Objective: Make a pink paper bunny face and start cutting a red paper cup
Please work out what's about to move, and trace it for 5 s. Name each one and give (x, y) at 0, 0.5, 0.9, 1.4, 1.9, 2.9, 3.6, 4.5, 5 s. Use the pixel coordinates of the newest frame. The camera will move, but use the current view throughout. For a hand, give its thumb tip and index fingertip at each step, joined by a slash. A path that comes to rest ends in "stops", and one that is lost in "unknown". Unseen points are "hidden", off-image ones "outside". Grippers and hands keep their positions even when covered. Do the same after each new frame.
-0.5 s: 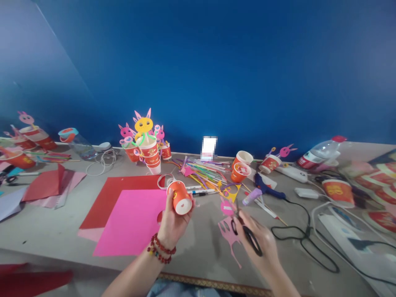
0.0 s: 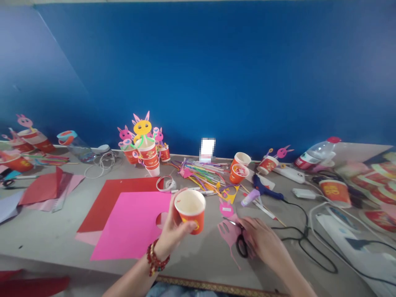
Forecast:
red paper cup: (191, 211) (203, 232) (203, 230) (200, 223) (203, 221) (207, 231) (204, 235) (199, 224) (193, 231)
black-handled scissors: (240, 236) (247, 229) stops
left hand: (193, 221)/(185, 193) (204, 248)/(201, 211) (197, 242)/(187, 203) (183, 223)/(179, 210) (182, 224)/(182, 212) (180, 224)/(184, 221) (177, 230)/(175, 211) (196, 247)/(194, 208) (190, 239)/(191, 209)
right hand: (251, 232)/(238, 222) (227, 252)/(218, 225) (215, 239)/(211, 245) (210, 242)/(200, 237) (211, 238)/(203, 239) (206, 261)/(203, 243) outside/(188, 265) (198, 240)/(190, 238) (211, 243)/(214, 215)

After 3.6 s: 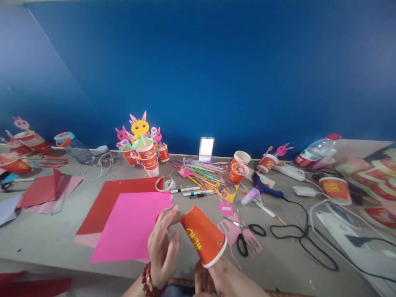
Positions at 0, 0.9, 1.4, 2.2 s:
red paper cup: (204, 235) (199, 224) (193, 231) hidden
left hand: (176, 231)/(174, 212) (196, 247)/(194, 209) (190, 239)/(191, 209) unknown
right hand: outside/(187, 266) (197, 240)/(190, 239) (211, 244)/(213, 215) (182, 259)/(173, 236)

